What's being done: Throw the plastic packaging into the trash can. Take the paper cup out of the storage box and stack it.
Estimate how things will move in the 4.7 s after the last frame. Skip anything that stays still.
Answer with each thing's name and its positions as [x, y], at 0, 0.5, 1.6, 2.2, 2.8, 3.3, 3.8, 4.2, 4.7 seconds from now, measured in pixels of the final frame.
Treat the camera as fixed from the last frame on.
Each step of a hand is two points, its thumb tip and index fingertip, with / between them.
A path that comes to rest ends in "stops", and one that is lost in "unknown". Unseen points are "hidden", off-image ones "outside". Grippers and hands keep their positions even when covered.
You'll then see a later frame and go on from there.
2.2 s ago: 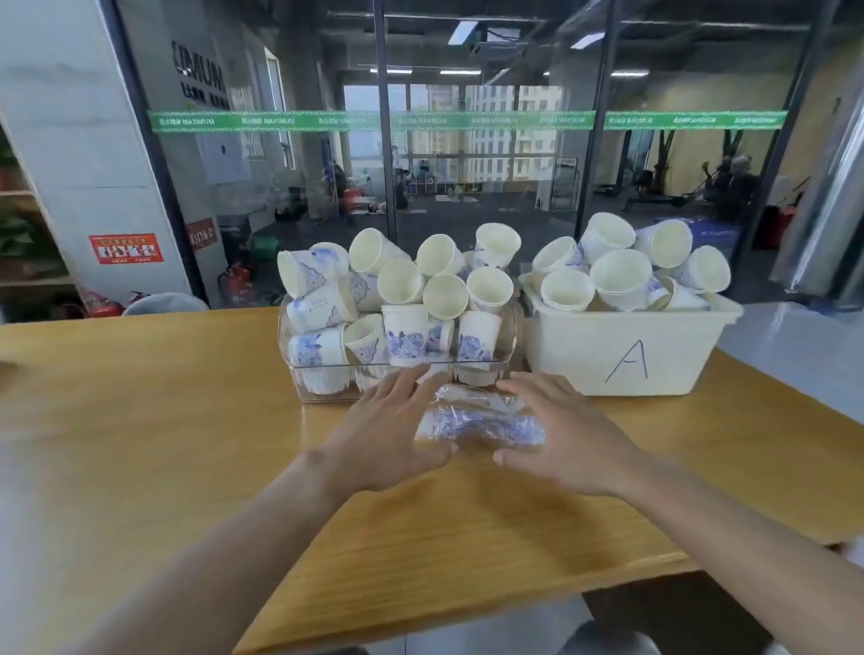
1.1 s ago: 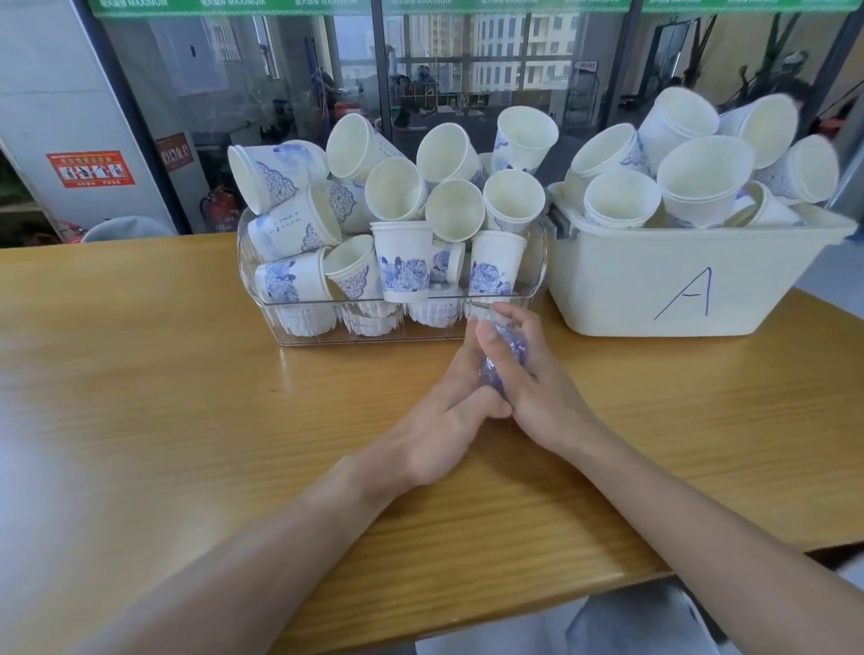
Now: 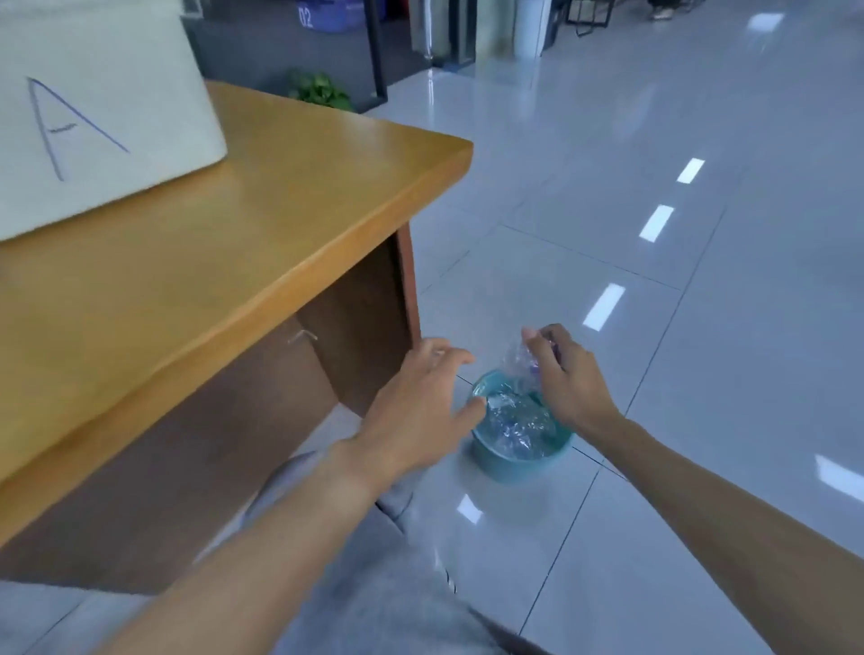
crumpled clear plastic packaging: [527, 362] [532, 412] [442, 499] hidden hidden hidden hidden hidden hidden
left hand: [484, 391]/[475, 348] [484, 435]/[477, 406] [186, 222]/[134, 97] outside outside outside unknown
right hand: [529, 329]/[530, 356] [518, 419]/[540, 396] [257, 203]/[277, 141] outside outside outside outside outside outside

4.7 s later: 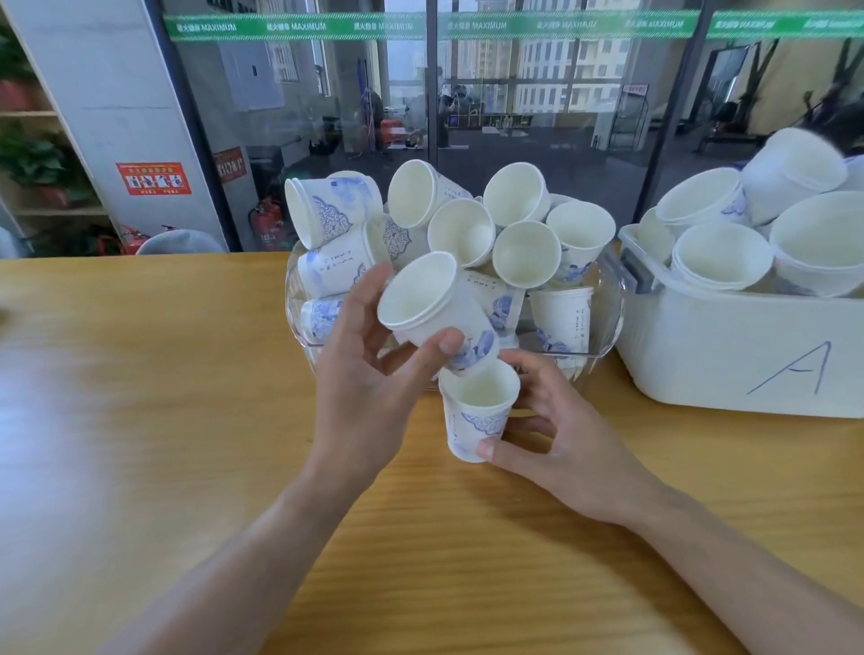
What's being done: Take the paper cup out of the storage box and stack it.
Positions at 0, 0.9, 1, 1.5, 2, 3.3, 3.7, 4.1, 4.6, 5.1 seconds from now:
white paper cup with blue pattern: [477, 412] [493, 435] [493, 435] [493, 435] [493, 435] [493, 435] [493, 435] [508, 443] [522, 452] [519, 453]
white paper cup with blue flowers: [437, 312] [491, 388] [491, 384] [487, 379] [487, 379] [487, 379] hidden hidden hidden hidden
white paper cup with blue pattern: [423, 193] [423, 193] [423, 193] [423, 193] [423, 193] [450, 305] [482, 332] [506, 372] hidden hidden
white paper cup with blue pattern: [527, 254] [527, 254] [527, 254] [527, 254] [524, 255] [557, 306] [577, 294] [601, 275] [542, 335] [522, 369]
left hand: [463, 331]/[392, 267] [513, 421]/[477, 340] [487, 393]/[470, 338] [441, 328]/[449, 298] [460, 267]/[476, 183] [444, 293]/[401, 258] [502, 338]/[447, 278] [522, 389]/[487, 326] [542, 411]/[501, 336] [541, 410]/[499, 334]
right hand: [481, 448]/[495, 359] [526, 399]/[524, 351] [531, 391]/[534, 349] [563, 311]/[564, 251] [516, 298]/[534, 222] [570, 306]/[594, 267] [591, 301]/[619, 264] [639, 293]/[660, 255] [570, 324]/[564, 272] [543, 349]/[515, 322]

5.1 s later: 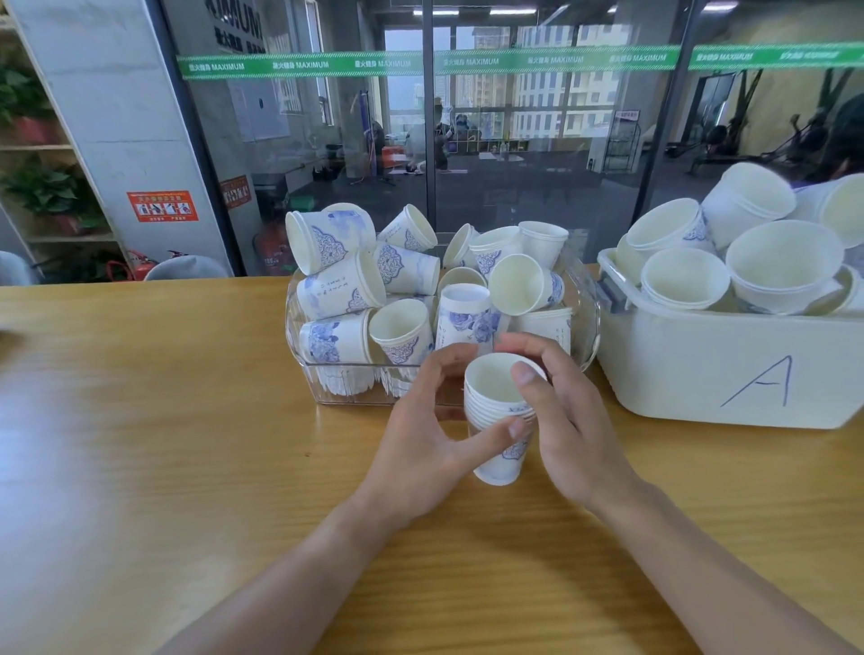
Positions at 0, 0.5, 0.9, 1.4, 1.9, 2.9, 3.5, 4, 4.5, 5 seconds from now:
white paper cup with blue pattern: [499, 463] [500, 458] [500, 458] [500, 458] [500, 458] [496, 461] [490, 463] [482, 468] [479, 475] [491, 474]
white paper cup with blue flowers: [464, 317] [464, 317] [464, 317] [462, 311] [429, 322] [436, 320] [454, 340] [471, 353] [487, 382] [501, 386]
white paper cup with blue pattern: [524, 284] [524, 284] [524, 284] [521, 276] [548, 317] [507, 396] [508, 395] hidden hidden hidden
left hand: [520, 422]/[481, 352] [454, 365]/[450, 338] [461, 322]/[452, 262] [483, 326]/[449, 259] [447, 332]/[406, 290] [451, 362]/[416, 309] [445, 337]/[418, 292] [502, 388]/[448, 307] [521, 402]/[483, 346] [490, 384]/[476, 342]
right hand: [518, 365]/[496, 341] [564, 335]/[540, 320] [540, 315]/[526, 252] [511, 308]/[523, 234] [534, 326]/[578, 264] [483, 423]/[511, 344] [475, 436]/[500, 353] [465, 439]/[492, 358] [471, 450]/[491, 360] [576, 342]/[566, 316]

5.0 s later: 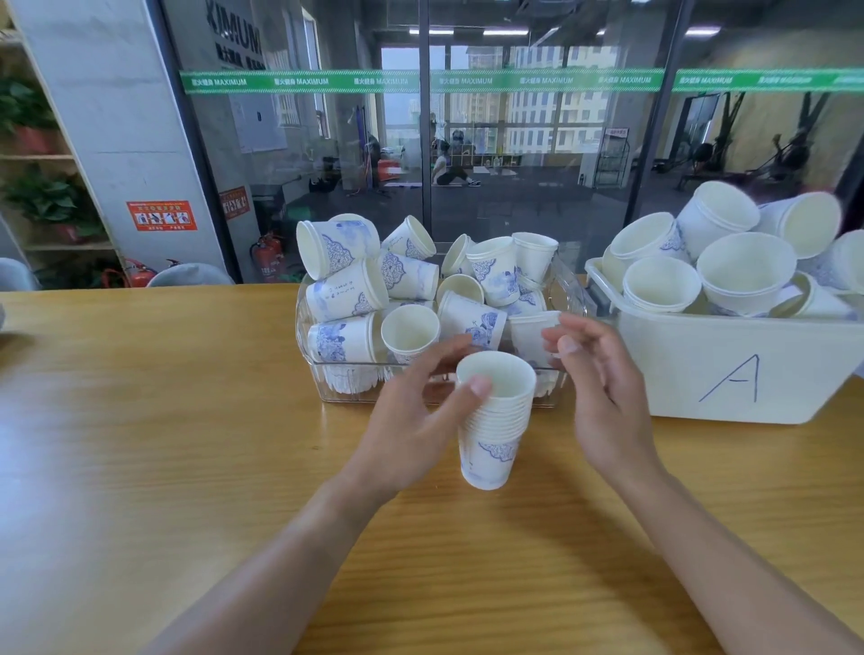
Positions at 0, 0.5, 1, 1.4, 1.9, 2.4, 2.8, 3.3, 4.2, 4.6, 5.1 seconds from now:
white paper cup with blue flowers: [471, 321] [465, 318] [468, 297] [538, 277] [493, 365] hidden hidden hidden hidden hidden hidden
white paper cup with blue pattern: [410, 332] [413, 330] [417, 332] [422, 328] [409, 299] [469, 324] [491, 366] stops
white paper cup with blue pattern: [494, 270] [494, 270] [494, 270] [494, 270] [494, 270] [494, 270] [494, 270] [494, 270] [502, 259] [517, 256] [450, 240]
white paper cup with blue flowers: [532, 338] [532, 338] [532, 338] [532, 338] [532, 338] [532, 338] [532, 338] [532, 338] [521, 321] [524, 316] [556, 253]
left hand: [487, 375]/[474, 341] [428, 358]/[402, 308] [428, 357]/[405, 310] [428, 358]/[413, 307] [417, 307]/[365, 265] [477, 329]/[433, 262] [511, 390]/[484, 327] [438, 312]/[446, 305] [524, 268]/[470, 245] [532, 271]/[490, 244] [469, 256]/[442, 231]
right hand: [564, 339]/[555, 317] [475, 327]/[475, 285] [460, 325]/[475, 263] [521, 294]/[573, 230] [486, 412]/[514, 330] [466, 436]/[502, 349] [494, 463]/[501, 361] [553, 371]/[541, 326] [512, 356]/[524, 337] [508, 349]/[519, 305] [546, 267]/[587, 211]

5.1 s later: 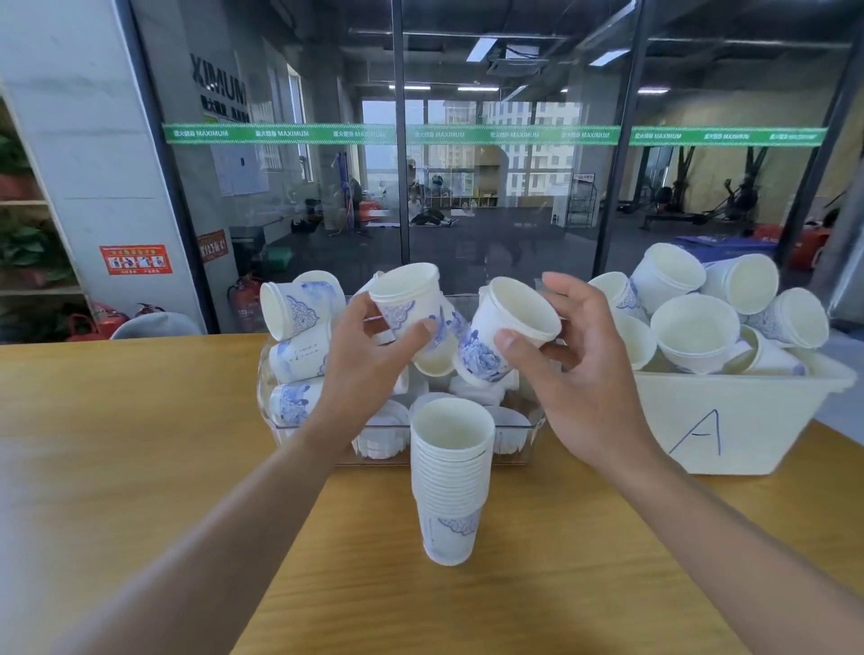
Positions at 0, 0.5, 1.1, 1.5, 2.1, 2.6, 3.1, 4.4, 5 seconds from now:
white paper cup with blue pattern: [410, 305] [383, 350] [392, 308] [431, 346] [456, 411] [456, 407] [460, 406] [460, 406] hidden
white paper cup with blue flowers: [505, 331] [452, 370] [465, 409] [458, 426] hidden hidden hidden hidden hidden
white paper cup with blue pattern: [428, 357] [428, 357] [428, 357] [428, 357] [428, 357] [428, 357] [428, 357] [430, 294] [455, 394]
white paper cup with blue flowers: [498, 312] [498, 312] [498, 312] [498, 312] [498, 312] [498, 312] [498, 312] [496, 266] [489, 298]
left hand: [430, 320]/[404, 295] [415, 371]/[390, 331] [414, 323]/[382, 288] [444, 372]/[420, 325] [475, 502]/[441, 412] [424, 439]/[437, 425] [423, 386]/[420, 361] [442, 293]/[401, 240] [479, 427]/[446, 323]
right hand: [500, 338]/[539, 280] [434, 407]/[467, 331] [432, 453]/[454, 389] [434, 479]/[455, 405] [443, 537]/[467, 450] [487, 509]/[479, 461] [501, 386]/[498, 352] [480, 254]/[510, 210] [480, 290]/[510, 205]

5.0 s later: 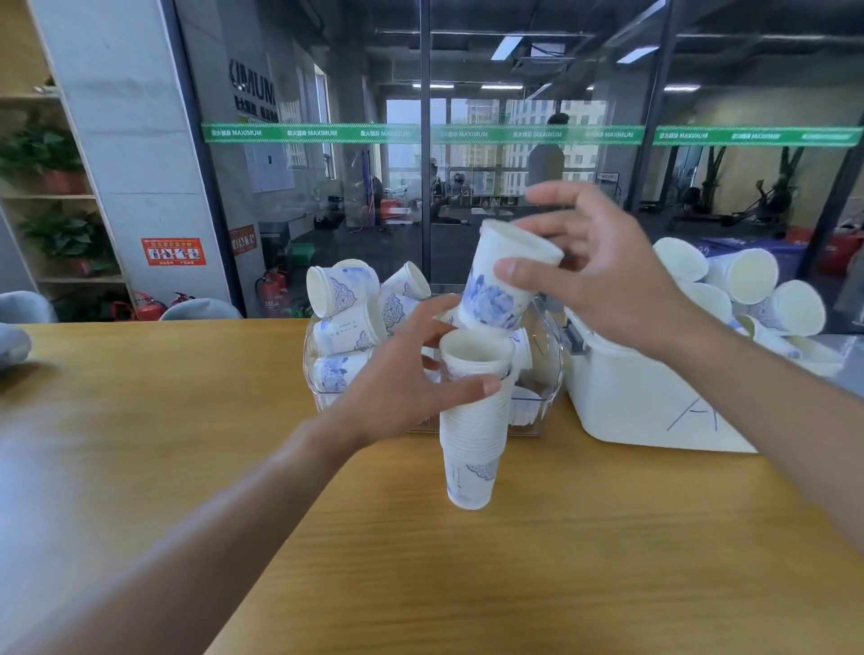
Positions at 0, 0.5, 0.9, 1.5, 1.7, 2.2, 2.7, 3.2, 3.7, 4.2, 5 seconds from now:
white paper cup with blue pattern: [471, 482] [471, 489] [401, 482] [238, 475] [231, 478] [217, 465] stops
white paper cup with blue flowers: [508, 277] [480, 353] [400, 343] [209, 340] [205, 340] [193, 343] stops
white paper cup with blue pattern: [336, 289] [336, 289] [336, 289] [336, 289] [336, 289] [336, 289] [335, 288] [336, 275] [373, 362] [374, 370] [427, 414]
white paper cup with blue pattern: [348, 330] [348, 330] [348, 330] [348, 330] [348, 330] [348, 330] [373, 309] [390, 315] [423, 433] [420, 450] [424, 458]
left hand: [496, 385]/[470, 300] [495, 469]/[470, 399] [419, 463]/[394, 406] [252, 457]/[219, 418] [229, 458]/[176, 405] [335, 347]/[322, 306] [345, 285]/[287, 273] [344, 273]/[295, 257] [388, 367]/[342, 341] [378, 366]/[348, 342] [402, 383]/[393, 370]
right hand: [501, 268]/[528, 200] [475, 408]/[495, 318] [450, 465]/[462, 404] [400, 451]/[400, 416] [391, 442]/[390, 409] [389, 356]/[396, 324] [353, 324]/[387, 307] [381, 318]/[411, 290] [408, 460]/[441, 386] [417, 469]/[431, 401] [487, 407]/[476, 373]

